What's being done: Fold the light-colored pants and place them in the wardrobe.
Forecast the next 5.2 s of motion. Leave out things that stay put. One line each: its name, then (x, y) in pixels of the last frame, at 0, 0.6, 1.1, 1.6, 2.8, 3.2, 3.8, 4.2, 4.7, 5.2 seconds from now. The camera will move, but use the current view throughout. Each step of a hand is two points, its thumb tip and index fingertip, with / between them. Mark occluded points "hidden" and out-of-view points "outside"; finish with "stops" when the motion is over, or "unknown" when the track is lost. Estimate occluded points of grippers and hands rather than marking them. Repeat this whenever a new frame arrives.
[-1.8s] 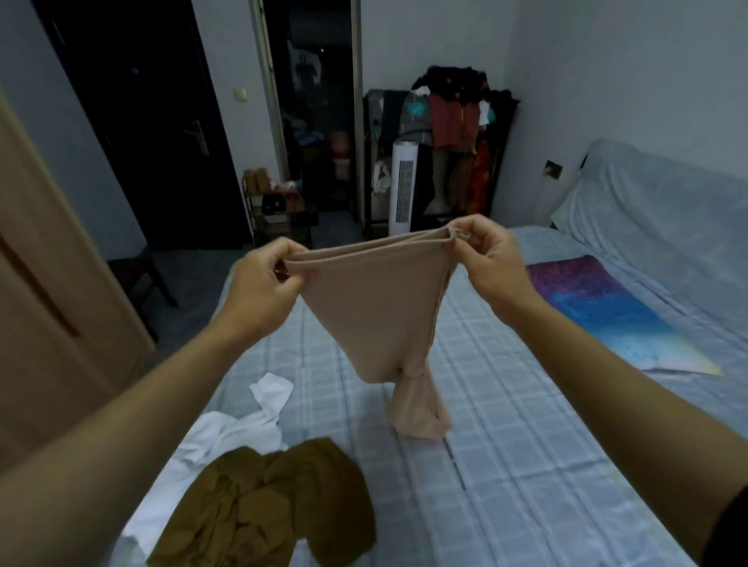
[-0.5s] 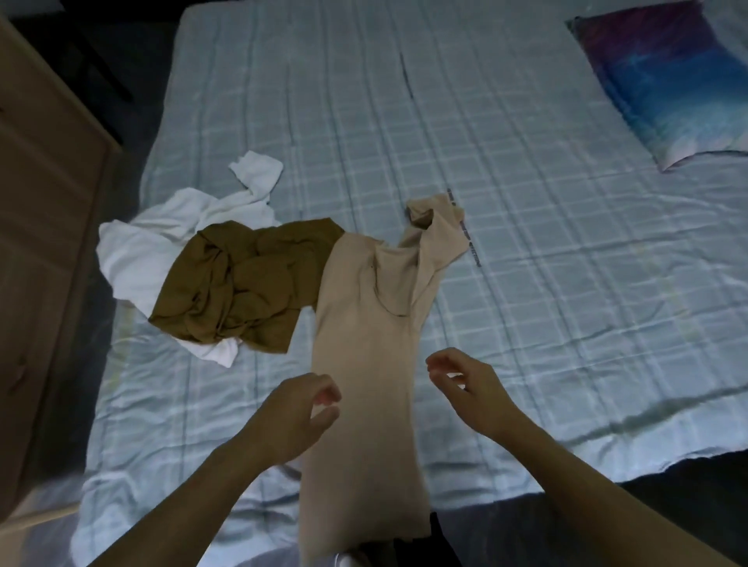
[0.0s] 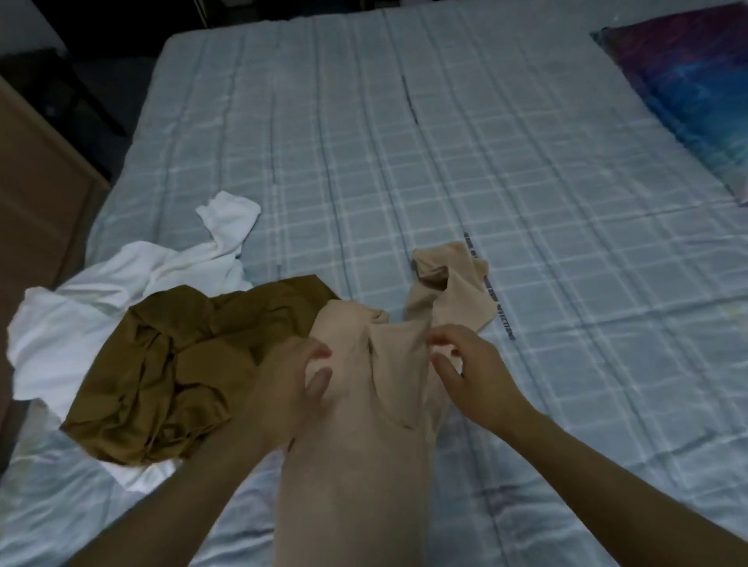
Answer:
beige garment: (368, 415) (377, 430) (374, 435) (373, 435) (356, 436) (355, 439) (344, 442) (347, 377) (351, 359) (344, 373)
left hand: (330, 366)/(329, 357) (352, 340)/(349, 324) (327, 334)/(315, 318) (324, 346)/(327, 323) (361, 349)/(357, 293) (426, 363)/(418, 346) (488, 385)/(501, 362) (534, 402)/(547, 375) (537, 362)/(533, 356) (535, 397)/(538, 361)
right hand: (434, 354)/(425, 339) (408, 359)/(429, 333) (420, 352)/(424, 329) (450, 332)/(467, 302) (544, 392)/(547, 374) (547, 397)/(558, 387) (604, 408)/(607, 386) (593, 450)/(584, 420) (649, 366)/(645, 370) (614, 413)/(611, 387)

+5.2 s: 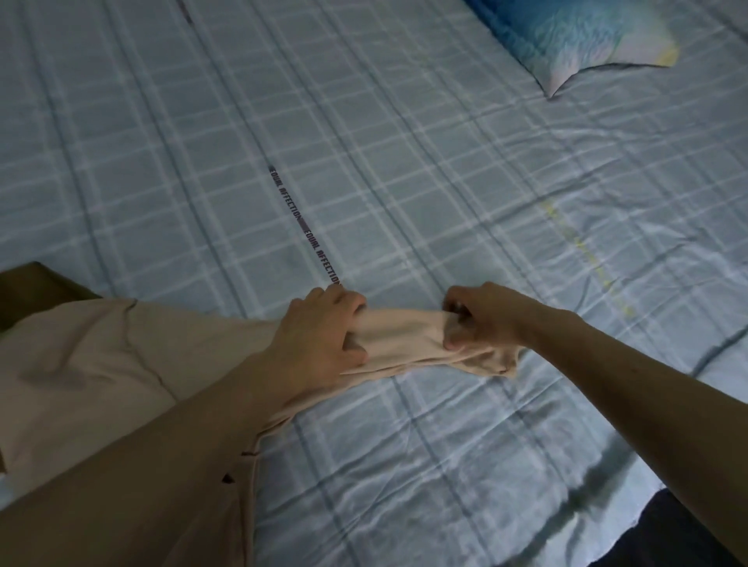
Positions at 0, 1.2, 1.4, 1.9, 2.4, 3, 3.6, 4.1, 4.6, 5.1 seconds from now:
beige garment: (199, 368) outside outside outside outside outside outside outside outside outside
left hand: (366, 352)/(367, 309) outside outside outside outside outside outside outside outside outside
right hand: (449, 344)/(446, 316) outside outside outside outside outside outside outside outside outside

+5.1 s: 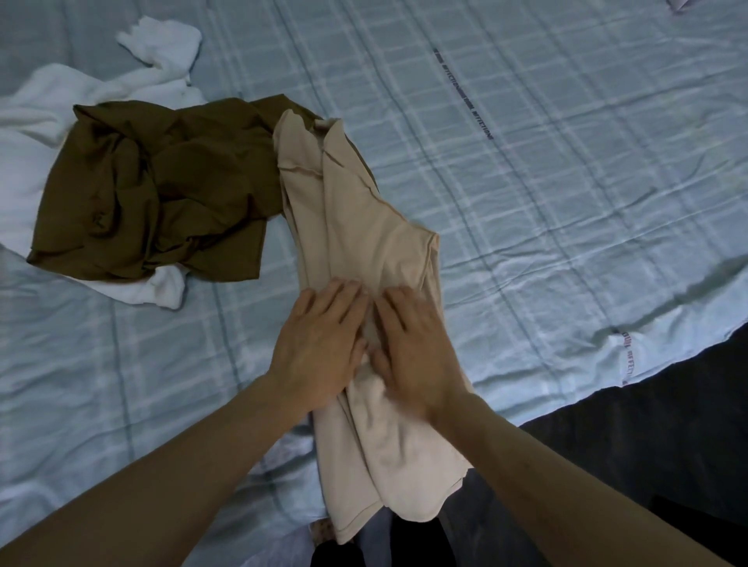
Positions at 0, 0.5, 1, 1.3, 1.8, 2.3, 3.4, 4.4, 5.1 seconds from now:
beige garment: (372, 321) (370, 319) (361, 261) (364, 250) (367, 202) (371, 204) (386, 305) (384, 318) (393, 333)
left hand: (360, 334)/(357, 298) (345, 280)/(329, 288) (309, 157)/(304, 112) (325, 184)/(319, 140) (332, 83)/(323, 82) (347, 88)/(333, 69) (379, 364)/(365, 365) (356, 255)/(352, 212) (351, 303)/(353, 291)
right hand: (377, 338)/(382, 303) (391, 329)/(385, 311) (348, 202)/(360, 169) (335, 202)/(353, 175) (356, 123)/(368, 129) (388, 131)/(385, 114) (428, 301)/(412, 289) (399, 264)/(392, 204) (439, 300)/(433, 278)

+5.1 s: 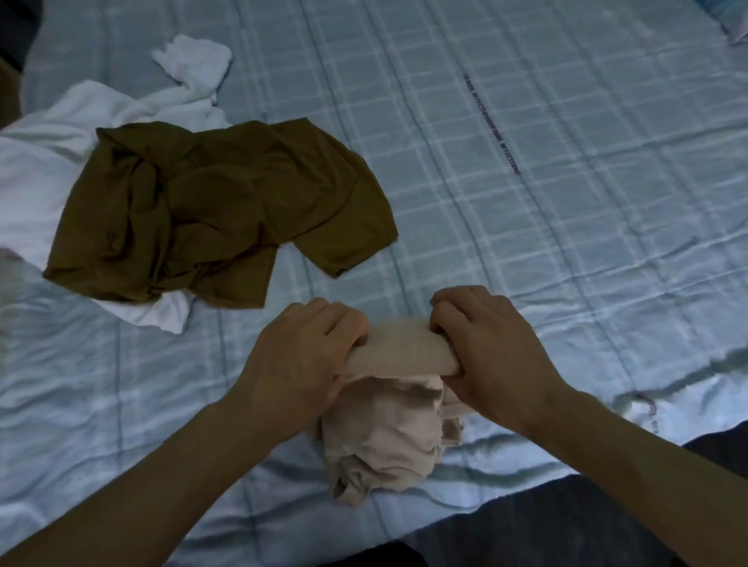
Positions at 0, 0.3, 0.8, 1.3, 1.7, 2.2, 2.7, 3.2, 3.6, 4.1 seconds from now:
beige garment: (392, 392) (394, 421) (388, 439) (388, 428) (397, 434) (400, 445) (216, 565) hidden hidden hidden
left hand: (349, 356)/(353, 343) (334, 449)/(350, 445) (377, 432)/(372, 384) (373, 425)/(359, 358) (385, 435)/(385, 341) (389, 429)/(392, 371) outside/(45, 452) unknown
right hand: (444, 357)/(440, 333) (446, 467)/(436, 434) (390, 430)/(405, 380) (396, 414)/(429, 359) (405, 430)/(400, 352) (406, 441)/(396, 383) outside/(165, 428) unknown

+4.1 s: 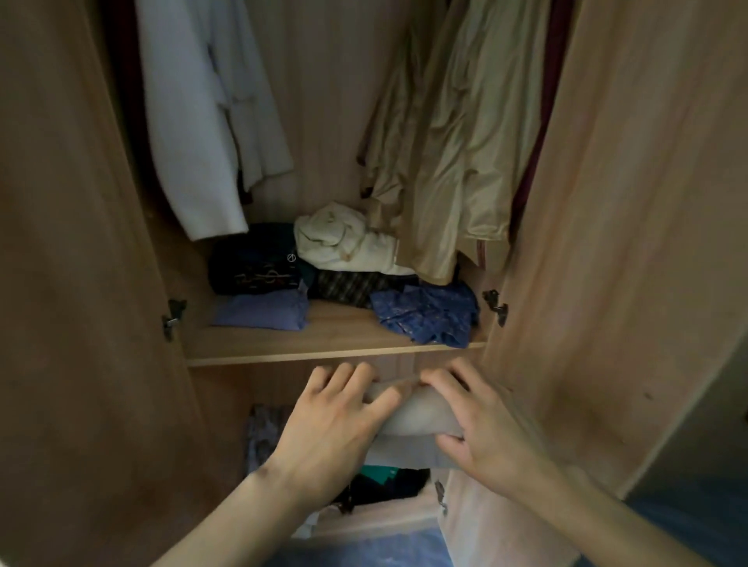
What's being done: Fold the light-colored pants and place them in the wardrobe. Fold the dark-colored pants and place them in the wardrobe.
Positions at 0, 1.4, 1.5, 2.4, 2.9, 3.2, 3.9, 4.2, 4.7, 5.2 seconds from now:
beige garment: (411, 421) (338, 312) (338, 311) (336, 312) (339, 310) (339, 310) (339, 310) hidden hidden hidden
left hand: (356, 441)/(396, 384) (333, 307)/(333, 302) (336, 308)/(334, 300) (337, 313)/(332, 300) (341, 305)/(335, 295) (353, 332)/(349, 324) (470, 414)/(467, 403) (558, 523)/(566, 506) outside unknown
right hand: (440, 439)/(418, 380) (343, 306)/(342, 296) (340, 305)/(342, 296) (341, 307)/(343, 300) (345, 289)/(356, 288) (368, 316)/(374, 312) (495, 396)/(513, 388) (585, 529)/(625, 524) outside unknown

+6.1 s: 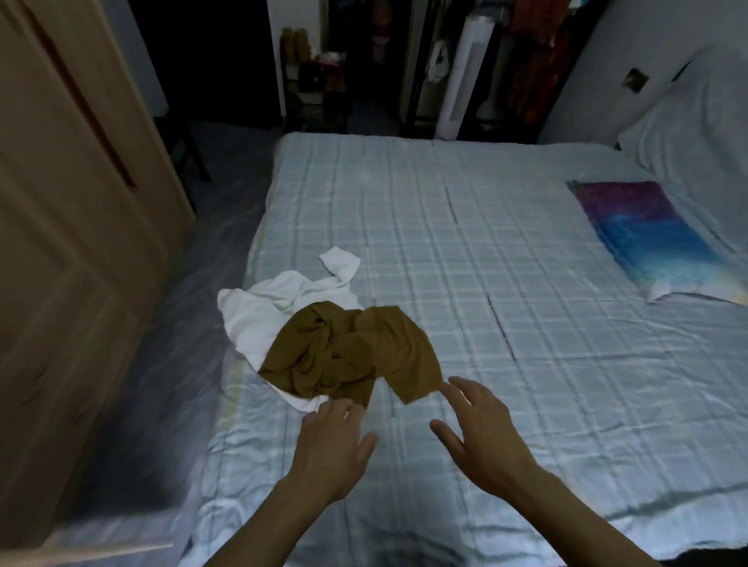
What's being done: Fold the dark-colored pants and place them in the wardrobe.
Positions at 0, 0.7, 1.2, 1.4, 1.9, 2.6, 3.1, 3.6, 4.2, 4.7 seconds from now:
dark olive-brown shorts: (348, 351) (348, 351) (348, 351) (345, 343) (346, 321) (348, 308) (410, 301) (454, 316) (424, 310) (402, 309)
left hand: (374, 435)/(361, 426) (305, 372)/(301, 374) (307, 381)/(305, 377) (301, 363)/(302, 363) (296, 340)/(300, 323) (331, 215)/(342, 200) (463, 221)/(445, 167) (484, 244)/(490, 222) (454, 175)/(478, 174) (427, 149)/(432, 159)
right hand: (433, 420)/(434, 389) (365, 354)/(364, 341) (343, 368)/(341, 354) (345, 369)/(342, 357) (326, 322)/(318, 312) (330, 247)/(320, 236) (436, 220)/(453, 217) (490, 219)/(520, 214) (467, 279)/(474, 264) (456, 317)/(452, 317)

